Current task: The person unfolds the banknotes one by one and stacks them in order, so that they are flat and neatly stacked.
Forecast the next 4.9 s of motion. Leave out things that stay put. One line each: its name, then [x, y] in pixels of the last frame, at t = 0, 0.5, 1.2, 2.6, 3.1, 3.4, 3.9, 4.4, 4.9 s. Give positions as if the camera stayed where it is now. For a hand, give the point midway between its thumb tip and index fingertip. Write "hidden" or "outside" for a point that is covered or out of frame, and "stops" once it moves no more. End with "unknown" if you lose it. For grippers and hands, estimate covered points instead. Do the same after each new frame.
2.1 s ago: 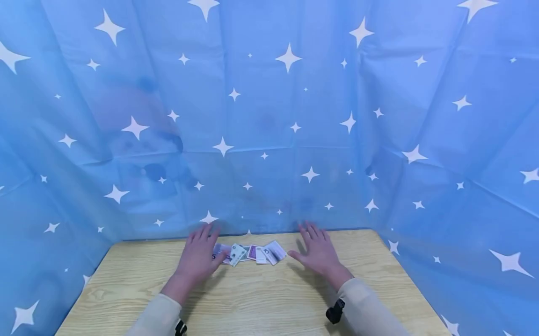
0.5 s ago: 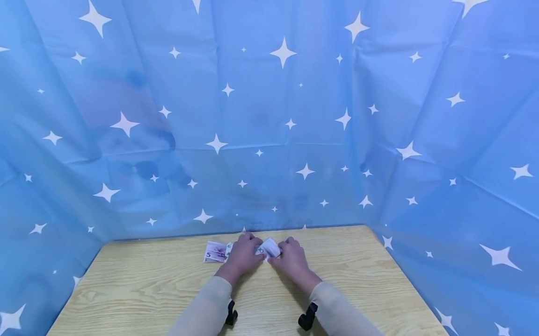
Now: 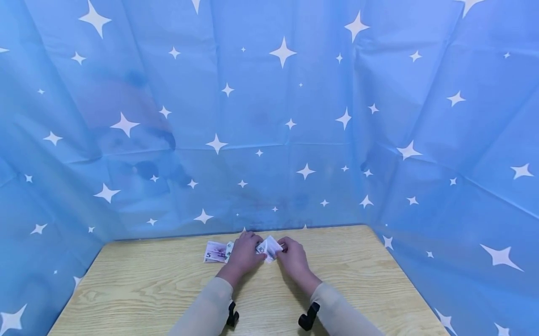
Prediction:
pale blue 10 banknote: [269, 247] [271, 243] [269, 251] [263, 260] stops
right hand: [283, 249] [285, 243] [282, 246] [273, 251] stops

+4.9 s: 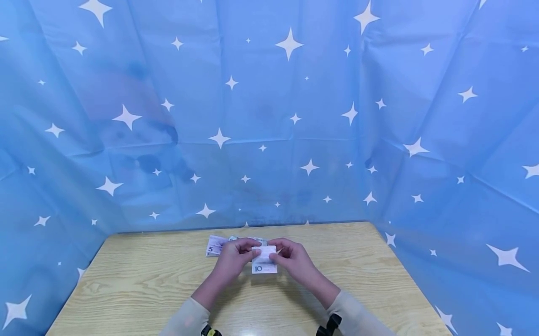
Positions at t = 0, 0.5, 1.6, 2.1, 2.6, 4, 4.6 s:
pale blue 10 banknote: [264, 259] [261, 261] [264, 263] [271, 264] [269, 263] [259, 278] [258, 278]
left hand: [267, 249] [265, 250] [266, 252] [266, 251] [261, 251] [255, 268] [254, 269]
right hand: [275, 251] [277, 255] [280, 256] [279, 254] [279, 253] [275, 266] [273, 268]

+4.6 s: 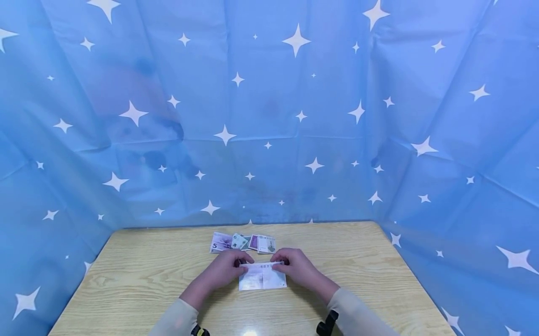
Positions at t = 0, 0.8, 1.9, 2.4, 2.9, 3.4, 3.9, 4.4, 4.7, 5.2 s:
purple 5 banknote: [221, 243] [221, 243] [221, 243] [224, 244] [222, 243] [222, 244] [222, 243] [224, 244] [228, 245] [243, 254]
left hand: [258, 266] [256, 270] [246, 253] [226, 235] [226, 238] [226, 243] [226, 241] [227, 238] [231, 238] [246, 246]
right hand: [277, 266] [277, 268] [268, 257] [249, 244] [233, 242] [232, 244] [234, 241] [236, 237] [240, 238] [254, 245]

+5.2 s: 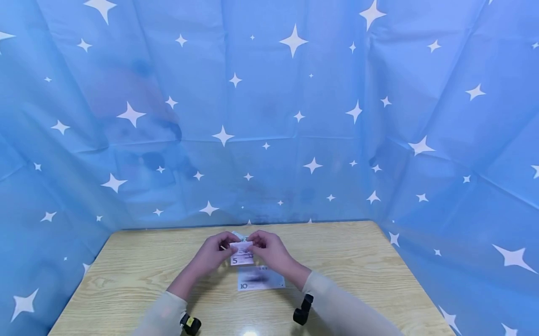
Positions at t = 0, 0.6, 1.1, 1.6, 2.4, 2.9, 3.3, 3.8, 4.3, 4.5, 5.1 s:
purple 5 banknote: [242, 254] [257, 257] [264, 260] [264, 262] [263, 262] [263, 265] [265, 265] [272, 266] [271, 266] [270, 266] [265, 265]
left hand: [245, 246] [260, 250] [267, 254] [268, 254] [266, 253] [267, 256] [267, 256] [266, 256] [264, 256] [263, 256] [257, 256]
right hand: [253, 245] [269, 250] [276, 253] [277, 254] [276, 255] [279, 261] [280, 260] [278, 258] [278, 257] [279, 257] [283, 257]

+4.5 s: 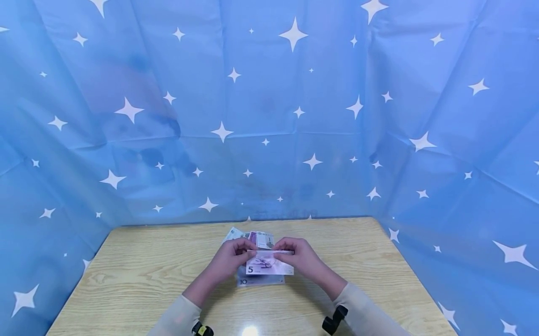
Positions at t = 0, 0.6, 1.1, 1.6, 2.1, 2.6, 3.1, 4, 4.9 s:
purple 5 banknote: [269, 262] [264, 262] [261, 266] [261, 270] [261, 271] stops
left hand: [263, 253] [257, 253] [255, 257] [254, 262] [255, 264] [254, 267] [253, 267] [253, 266] [235, 242]
right hand: [279, 254] [283, 254] [281, 257] [280, 260] [279, 261] [277, 265] [277, 265] [278, 265] [252, 234]

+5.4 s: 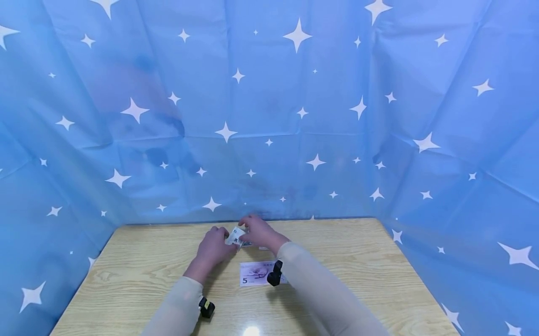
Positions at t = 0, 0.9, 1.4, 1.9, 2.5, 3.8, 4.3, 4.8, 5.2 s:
pale green banknote: [236, 236] [236, 239] [237, 238] [238, 238] [245, 240] [263, 243] [260, 247] [264, 252] [263, 247]
left hand: [239, 242] [240, 244] [241, 241] [239, 234] [248, 236] [263, 248] [261, 242] [266, 248] [268, 255]
right hand: [245, 233] [243, 239] [244, 239] [245, 230] [253, 231] [277, 241] [275, 246] [272, 243] [274, 241]

